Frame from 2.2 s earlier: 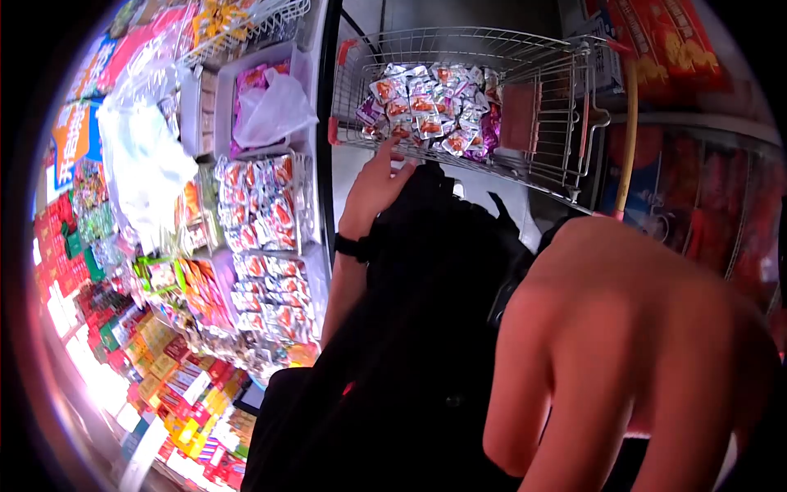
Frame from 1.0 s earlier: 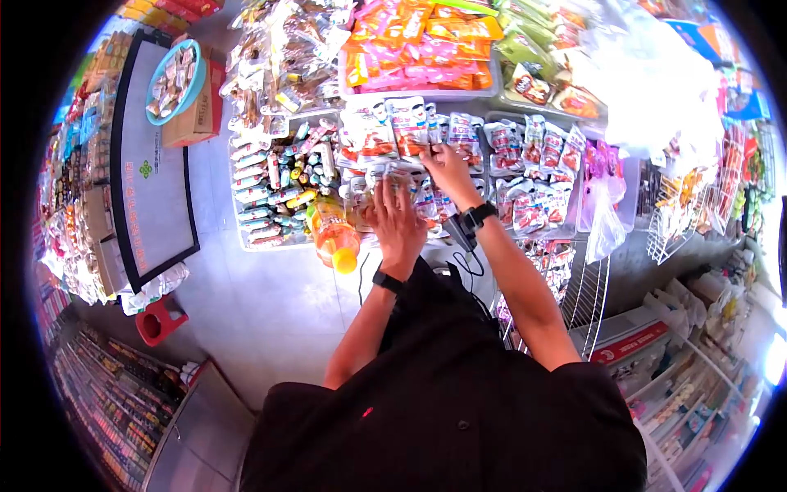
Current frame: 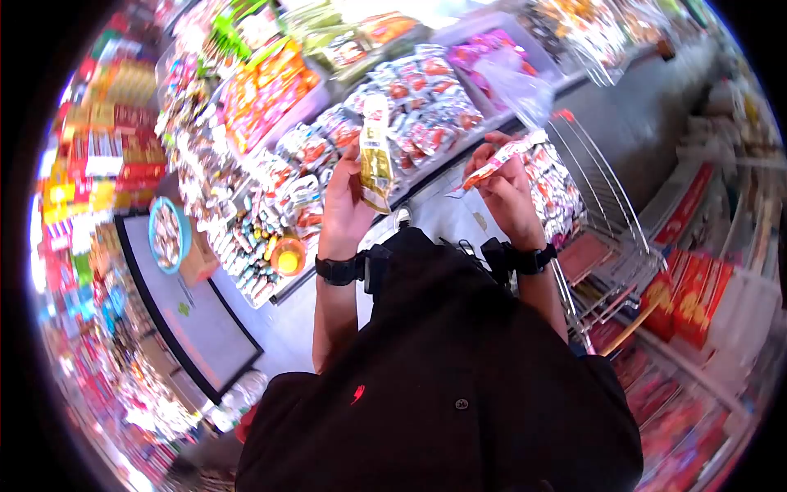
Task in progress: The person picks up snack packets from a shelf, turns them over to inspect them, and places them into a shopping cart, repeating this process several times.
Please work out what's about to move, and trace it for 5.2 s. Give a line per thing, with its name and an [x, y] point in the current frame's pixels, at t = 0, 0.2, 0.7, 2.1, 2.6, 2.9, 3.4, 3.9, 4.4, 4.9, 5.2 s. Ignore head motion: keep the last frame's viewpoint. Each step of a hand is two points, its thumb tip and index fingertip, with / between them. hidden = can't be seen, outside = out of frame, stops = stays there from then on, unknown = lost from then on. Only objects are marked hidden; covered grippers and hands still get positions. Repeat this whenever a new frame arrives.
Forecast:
white and gold snack packet: [375, 154] [532, 202] [641, 295] [566, 154] hidden hidden hidden hidden hidden hidden hidden
white and pink snack packet: [503, 159] [577, 226] [656, 341] [582, 209] hidden hidden hidden hidden hidden hidden hidden
white and gold snack packet: hidden hidden hidden hidden hidden hidden [305, 208] [285, 199] [331, 107] [609, 183] [640, 257]
white and purple snack packet: hidden hidden hidden hidden hidden hidden [340, 195] [327, 182] [421, 90] [664, 255] [668, 295]
left hand: [358, 162]/[372, 137] [511, 177]/[541, 190] [640, 296]/[642, 311] [562, 158]/[558, 150] [505, 245]/[495, 232] [441, 291]/[431, 283] [340, 224]/[324, 218] [313, 191]/[288, 183] [356, 123]/[321, 109] [583, 148]/[615, 169] [631, 263]/[625, 234]
right hand: [485, 181]/[484, 138] [585, 244]/[585, 197] [657, 332]/[651, 330] [581, 199]/[578, 205] [592, 216]/[587, 208] [556, 209]/[545, 200] [394, 201]/[391, 191] [335, 197]/[342, 187] [441, 106]/[442, 101] [661, 244]/[652, 203] [659, 298]/[662, 270]

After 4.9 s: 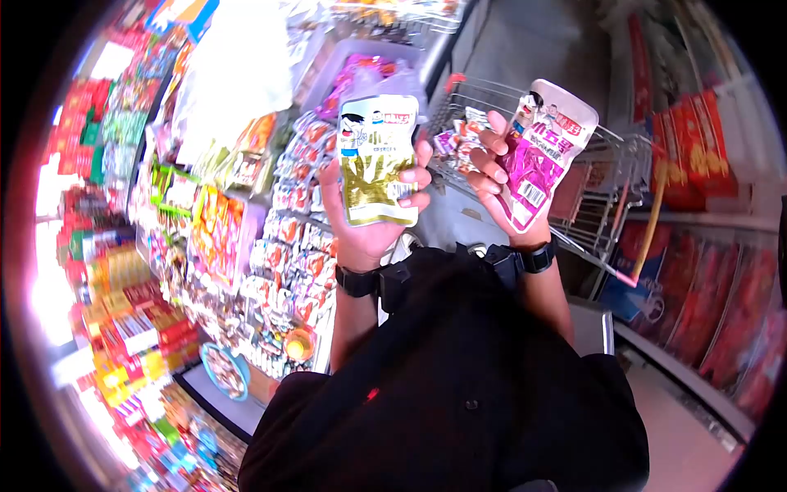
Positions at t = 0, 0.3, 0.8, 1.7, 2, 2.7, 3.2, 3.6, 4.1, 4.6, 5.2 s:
white and gold snack packet: [378, 160] [536, 174] [519, 129] [506, 101] [535, 117] hidden hidden hidden hidden hidden hidden
white and purple snack packet: [541, 155] [611, 186] [587, 164] [530, 168] [555, 173] hidden hidden hidden hidden hidden hidden
white and purple snack packet: hidden hidden hidden hidden hidden hidden [301, 303] [302, 270] [309, 249] [282, 258] [273, 295]
white and gold snack packet: hidden hidden hidden hidden hidden hidden [316, 263] [309, 246] [317, 238] [300, 225] [334, 290]
left hand: [332, 158]/[407, 129] [532, 187]/[518, 160] [552, 154]/[550, 141] [511, 129]/[505, 111] [542, 167]/[541, 151] [462, 331]/[442, 318] [352, 336]/[338, 328] [323, 270]/[305, 276] [316, 256]/[323, 265] [293, 271]/[292, 271] [287, 309]/[287, 293]
right hand: [541, 143]/[487, 115] [603, 197]/[590, 162] [581, 180]/[576, 166] [521, 186]/[530, 192] [561, 199]/[552, 197] [527, 218]/[520, 216] [366, 285]/[365, 274] [336, 250]/[330, 233] [324, 245]/[328, 230] [317, 229]/[322, 222] [358, 284]/[336, 265]

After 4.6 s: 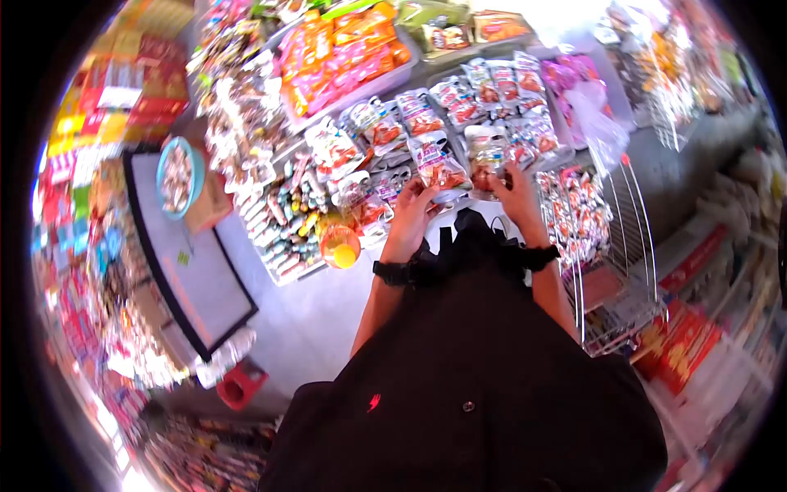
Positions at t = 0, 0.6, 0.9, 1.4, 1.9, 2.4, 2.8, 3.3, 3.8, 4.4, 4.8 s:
white and purple snack packet: [439, 166] [527, 268] [612, 377] [653, 364] [607, 238] [618, 230] [604, 245] hidden hidden hidden hidden
white and gold snack packet: [487, 157] [591, 323] [646, 401] [657, 395] [606, 262] [610, 248] [622, 273] hidden hidden hidden hidden
left hand: [432, 187]/[429, 185] [511, 286]/[523, 269] [606, 366]/[611, 378] [644, 369]/[646, 360] [601, 248]/[602, 234] [616, 233]/[618, 222] [608, 243]/[603, 236] [553, 291]/[546, 281] [482, 304]/[479, 292] [362, 152]/[322, 149] [365, 151]/[325, 143]
right hand: [491, 175]/[493, 169] [587, 320]/[575, 283] [643, 386]/[636, 369] [642, 402]/[643, 390] [606, 270]/[601, 266] [612, 253]/[605, 250] [630, 283]/[624, 276] [632, 311]/[629, 304] [567, 298]/[559, 292] [396, 151]/[400, 132] [388, 138]/[401, 134]

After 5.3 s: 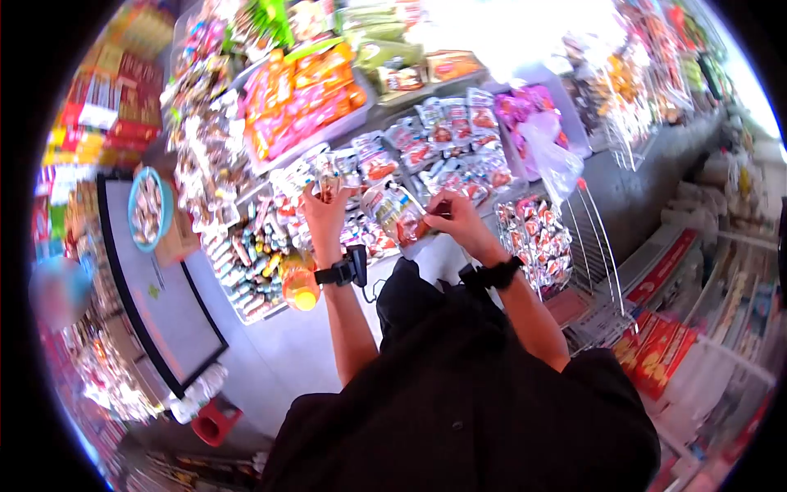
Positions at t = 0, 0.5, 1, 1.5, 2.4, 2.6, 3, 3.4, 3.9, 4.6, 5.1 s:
white and gold snack packet: [326, 178] [612, 321] [643, 378] [626, 324] [569, 206] [573, 214] hidden hidden hidden hidden hidden
white and gold snack packet: [397, 213] [631, 336] [642, 403] [627, 346] [558, 255] [566, 259] hidden hidden hidden hidden hidden
white and purple snack packet: hidden hidden hidden hidden hidden hidden hidden hidden [319, 261] [297, 246] [326, 244]
white and gold snack packet: hidden hidden hidden hidden hidden hidden hidden hidden [297, 213] [284, 191] [391, 178]
left hand: [346, 189]/[313, 184] [602, 318]/[612, 310] [647, 365]/[642, 375] [614, 333]/[614, 329] [560, 208]/[562, 198] [569, 231]/[565, 225] [561, 307]/[557, 303] [407, 390]/[399, 387] [382, 282]/[354, 271] [329, 250]/[301, 234] [327, 248]/[308, 234]
right hand: [429, 216]/[426, 209] [619, 334]/[612, 319] [639, 394]/[638, 389] [624, 349]/[621, 346] [561, 248]/[555, 250] [563, 266]/[558, 262] [574, 290]/[567, 288] [537, 303]/[526, 312] [412, 266]/[411, 265] [309, 200]/[316, 196] [425, 200]/[427, 194]

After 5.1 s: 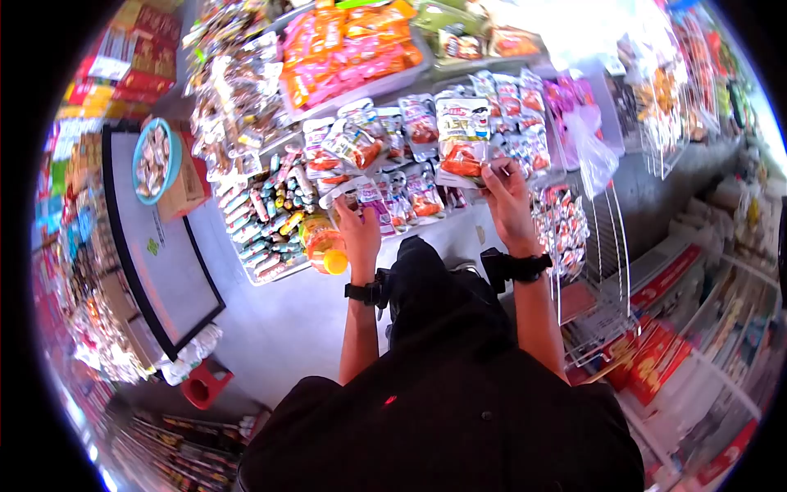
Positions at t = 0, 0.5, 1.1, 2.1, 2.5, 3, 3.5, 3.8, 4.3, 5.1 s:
white and purple snack packet: [365, 204] [575, 290] [631, 364] [588, 251] [591, 212] hidden hidden hidden hidden hidden
white and gold snack packet: [462, 141] [646, 325] [643, 369] [585, 267] [569, 269] [603, 301] hidden hidden hidden hidden
white and red snack packet: hidden hidden hidden hidden hidden hidden hidden hidden [467, 174] [455, 90]
left hand: [365, 208]/[344, 192] [549, 286]/[556, 245] [619, 346]/[620, 354] [588, 243]/[582, 246] [585, 216]/[582, 214] [590, 264]/[586, 256] [416, 360]/[405, 351] [446, 346]/[438, 337] [479, 182]/[465, 162] [462, 106]/[451, 85]
right hand: [488, 171]/[490, 165] [634, 307]/[629, 296] [641, 365]/[639, 358] [585, 263]/[580, 261] [568, 264]/[562, 266] [594, 319]/[595, 308] [538, 312]/[535, 298] [513, 318]/[508, 303] [517, 188]/[526, 163] [514, 162]/[520, 164]

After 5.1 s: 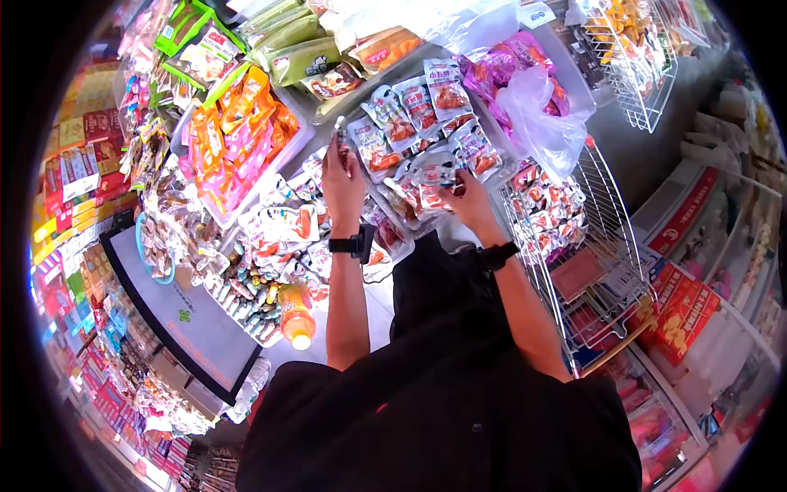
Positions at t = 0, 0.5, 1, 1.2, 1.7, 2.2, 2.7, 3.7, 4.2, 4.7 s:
white and red snack packet: [341, 141] [457, 218] [622, 375] [628, 393] [631, 416] [648, 402] [663, 328] [599, 210] [601, 227] hidden
bunch of white and red snack packets: [434, 182] [531, 237] [638, 387] [640, 409] [629, 409] [643, 388] [659, 322] [597, 231] [595, 260] hidden
left hand: [355, 156]/[335, 137] [413, 192]/[432, 180] [595, 354]/[604, 338] [610, 378]/[617, 358] [615, 400]/[624, 389] [625, 383]/[635, 390] [625, 323]/[644, 321] [569, 204]/[566, 196] [563, 302]/[564, 291] [488, 340]/[483, 331]
right hand: [436, 191]/[449, 185] [527, 241]/[525, 209] [645, 372]/[644, 357] [648, 388]/[649, 395] [629, 398]/[639, 385] [638, 381]/[646, 368] [651, 320]/[650, 308] [586, 233]/[584, 225] [585, 306]/[581, 299] [559, 299]/[557, 293]

